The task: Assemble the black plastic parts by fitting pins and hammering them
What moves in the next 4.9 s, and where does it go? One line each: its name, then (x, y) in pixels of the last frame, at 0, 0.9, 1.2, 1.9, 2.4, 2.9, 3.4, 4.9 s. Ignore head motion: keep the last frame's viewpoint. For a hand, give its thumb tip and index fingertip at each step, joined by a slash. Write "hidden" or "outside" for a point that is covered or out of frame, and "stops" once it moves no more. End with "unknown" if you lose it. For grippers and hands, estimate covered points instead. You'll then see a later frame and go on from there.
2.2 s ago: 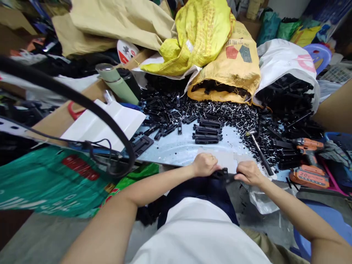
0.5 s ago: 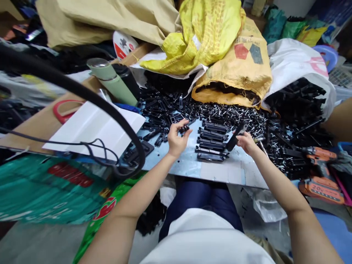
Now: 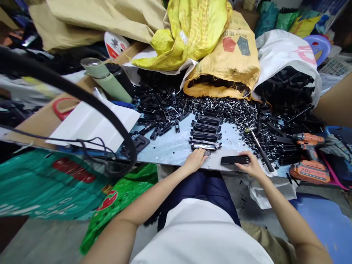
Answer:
long black plastic housing: (235, 160) (222, 156) (217, 164) (226, 169) (224, 167) (224, 166) (226, 166) hidden
black plastic lever piece: (207, 153) hidden hidden (219, 160) (216, 159) (216, 159) (217, 161) hidden
left hand: (207, 156)/(207, 154) (214, 155)/(217, 146) (208, 160)/(208, 149) (217, 163)/(219, 158) (221, 171)/(217, 157) (221, 171)/(218, 156) (222, 171)/(221, 160) (228, 173)/(231, 160)
right hand: (235, 163)/(236, 155) (219, 161)/(217, 146) (227, 151)/(225, 142) (232, 169)/(235, 166) (228, 170)/(229, 167) (228, 170)/(231, 165) (228, 169)/(233, 167) (223, 156)/(224, 157)

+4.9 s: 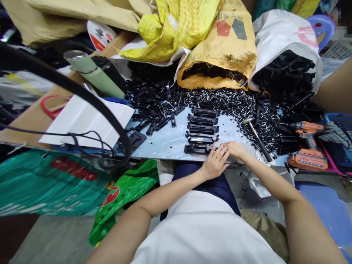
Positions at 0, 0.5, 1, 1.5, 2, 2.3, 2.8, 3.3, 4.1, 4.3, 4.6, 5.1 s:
small hammer with black grip: (257, 139) (258, 136) (224, 156) (262, 145) stops
long black plastic housing: hidden (223, 151) (223, 151) (221, 151) (216, 157) (218, 155) (222, 158) (234, 158) (215, 152) (216, 153) (216, 153) (227, 154)
left hand: (227, 165)/(230, 152) (234, 166)/(235, 151) (231, 164)/(235, 152) (205, 152)/(202, 152) (213, 160)/(210, 150) (215, 159)/(212, 150) (219, 164)/(216, 153) (236, 131)/(239, 132) (203, 147)/(202, 148) (202, 149)/(206, 148) (202, 150)/(206, 149) (225, 161)/(224, 151)
right hand: (221, 149)/(223, 150) (258, 138)/(258, 142) (237, 161)/(237, 172) (237, 149)/(241, 142) (221, 158)/(225, 154) (223, 156)/(228, 152) (227, 160)/(231, 155) (241, 146)/(241, 143) (231, 143)/(230, 141) (229, 151)/(227, 150) (230, 151)/(227, 152) (229, 158)/(226, 150)

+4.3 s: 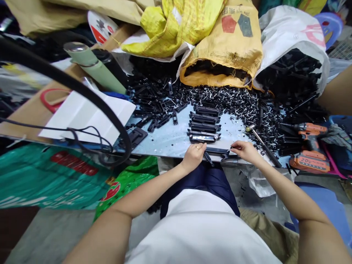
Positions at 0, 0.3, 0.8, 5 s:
long black plastic housing: (217, 152) (217, 151) (228, 153) hidden
left hand: (203, 147)/(207, 146) (203, 148)/(207, 147) (225, 160)/(225, 150) (217, 120)/(210, 113)
right hand: (231, 150)/(229, 149) (231, 150)/(228, 151) (230, 157)/(227, 149) (302, 138)/(312, 140)

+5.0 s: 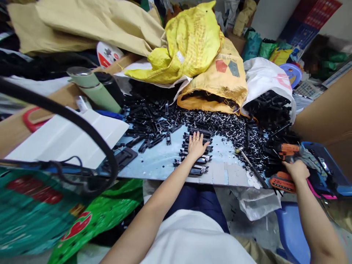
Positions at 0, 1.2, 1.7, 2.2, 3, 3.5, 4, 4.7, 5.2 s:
orange cordless drill: (289, 165) hidden hidden (195, 118) (193, 139) (183, 150) (218, 122) (228, 123) (228, 132)
left hand: (208, 141)/(202, 134) (216, 143)/(206, 134) (217, 143)/(206, 133) (217, 143)/(208, 134) (214, 156)/(205, 145) (213, 156)/(207, 145) (207, 151)/(200, 139) (202, 142)/(200, 133) (206, 158)/(203, 147)

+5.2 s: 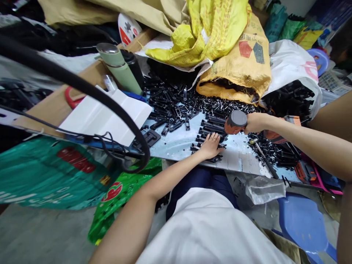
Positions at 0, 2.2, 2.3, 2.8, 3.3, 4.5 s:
orange cordless drill: (254, 125) (303, 159) stops
green woven bag: (117, 195) (117, 195) (117, 195) (117, 195) (117, 195) (146, 198)
batch of black plastic assemblies: (211, 137) (211, 137) (211, 137) (212, 140) (208, 154) (141, 200)
left hand: (224, 148)/(220, 137) (218, 160)/(216, 160) (218, 160)/(216, 160) (209, 164)/(208, 164) (204, 161)/(205, 162) (117, 173)/(114, 175)
right hand: (244, 135)/(245, 132) (286, 148)/(290, 152) (289, 150)/(295, 155) (223, 126)/(219, 121) (208, 148)/(204, 136) (172, 179)/(171, 172)

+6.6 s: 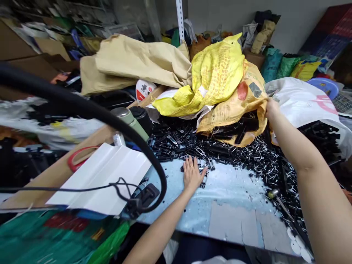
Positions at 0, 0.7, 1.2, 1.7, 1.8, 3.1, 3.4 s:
orange woven sack of parts: (239, 106) (243, 116) stops
long black plastic housing: hidden hidden (232, 188) (225, 207) (232, 202) (242, 220) (233, 217)
black plastic lever piece: hidden hidden (193, 156) (218, 199) (217, 204) (236, 218) (222, 204)
left hand: (206, 166)/(194, 157) (196, 159)/(194, 152) (198, 158)/(198, 154) (219, 203)/(218, 196) (220, 206)/(218, 200) (236, 218)/(240, 206) (223, 206)/(228, 195)
right hand: (265, 94)/(259, 98) (214, 155)/(211, 146) (229, 192)/(229, 180) (226, 214)/(223, 200) (229, 207)/(226, 193) (234, 223)/(236, 199) (239, 196)/(237, 184)

